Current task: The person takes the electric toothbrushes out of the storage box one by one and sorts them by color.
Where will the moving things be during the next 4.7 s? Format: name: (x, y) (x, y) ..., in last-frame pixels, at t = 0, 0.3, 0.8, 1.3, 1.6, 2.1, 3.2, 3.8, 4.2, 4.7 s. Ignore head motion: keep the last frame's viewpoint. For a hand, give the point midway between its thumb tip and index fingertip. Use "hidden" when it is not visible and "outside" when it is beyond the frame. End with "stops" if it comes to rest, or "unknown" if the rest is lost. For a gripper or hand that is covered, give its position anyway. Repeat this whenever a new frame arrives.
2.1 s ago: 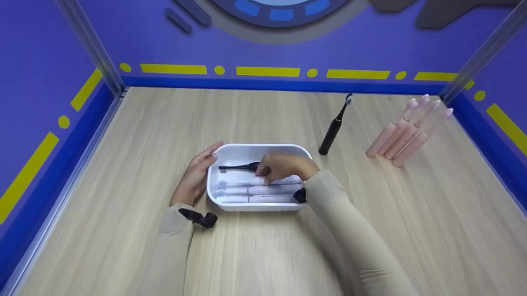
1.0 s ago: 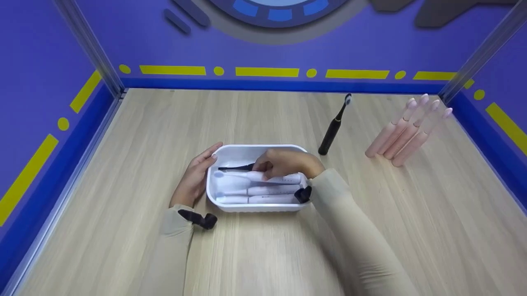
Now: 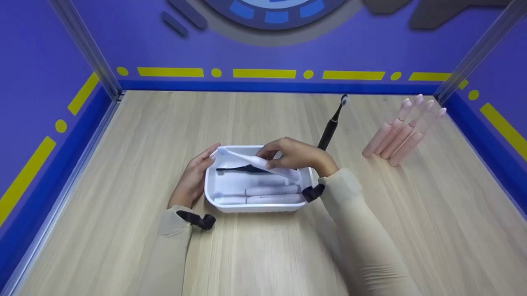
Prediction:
white electric toothbrush: (258, 163) (264, 157) (271, 148) (284, 140) (297, 134) (320, 129) (368, 126) (396, 128) (411, 128) (431, 131)
right hand: (265, 167) (269, 161) (276, 153) (288, 145) (301, 141) (324, 137) (370, 134) (397, 136) (410, 136) (431, 136)

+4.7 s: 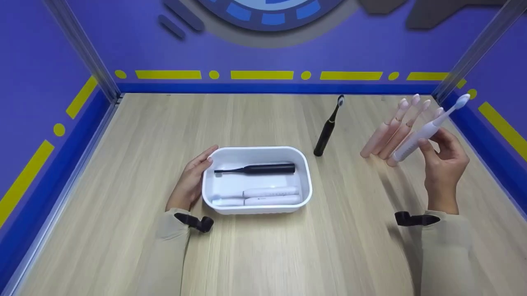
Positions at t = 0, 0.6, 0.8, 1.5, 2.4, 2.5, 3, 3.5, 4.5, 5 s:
white electric toothbrush: (428, 131) (444, 135) (447, 138) (447, 145) stops
right hand: (428, 136) (443, 140) (445, 142) (447, 148) (444, 153) (444, 153) (444, 153) (445, 153) (461, 154) (449, 147)

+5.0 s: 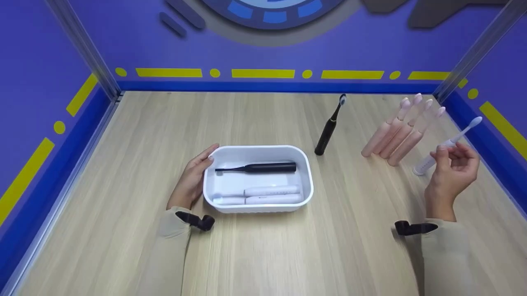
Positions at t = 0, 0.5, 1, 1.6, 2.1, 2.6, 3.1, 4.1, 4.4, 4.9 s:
right hand: (451, 147) (421, 142) (392, 134) (353, 134) (323, 140) (291, 156) (274, 167) (261, 190) (260, 194) (260, 196)

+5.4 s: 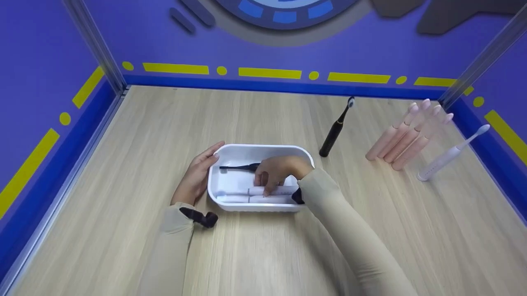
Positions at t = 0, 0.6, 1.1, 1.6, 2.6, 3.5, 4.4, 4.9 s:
white electric toothbrush: (259, 191) (260, 191) (261, 190) (261, 189) (260, 177) (266, 165) (284, 146) (298, 140)
right hand: (266, 195) (266, 195) (266, 195) (269, 193) (268, 182) (273, 170) (288, 152) (303, 146)

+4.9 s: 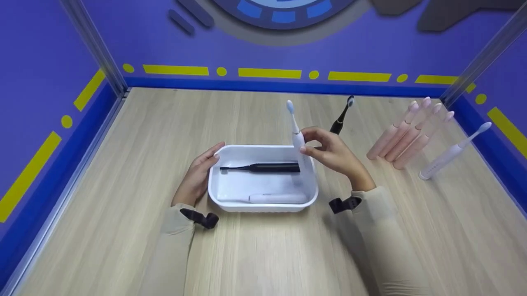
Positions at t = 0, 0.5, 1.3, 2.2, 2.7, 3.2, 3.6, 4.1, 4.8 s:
white electric toothbrush: (298, 140) (315, 135) (339, 134) (377, 134) (397, 138) (410, 143) (419, 145) (442, 148) (470, 154)
right hand: (302, 146) (319, 142) (342, 142) (379, 141) (397, 145) (411, 149) (419, 151) (440, 153) (467, 159)

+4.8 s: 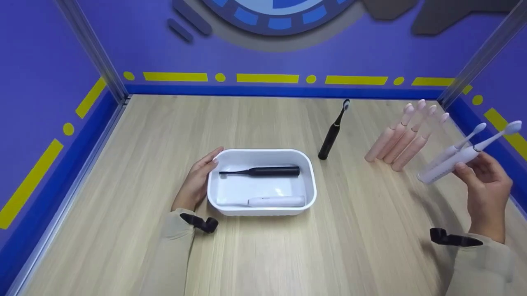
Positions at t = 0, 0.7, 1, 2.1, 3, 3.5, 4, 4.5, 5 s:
white electric toothbrush: (466, 155) (462, 164) (459, 166) stops
right hand: (463, 160) (460, 169) (457, 170) (456, 170) (471, 164) (497, 158) (452, 149) (405, 150) (369, 154)

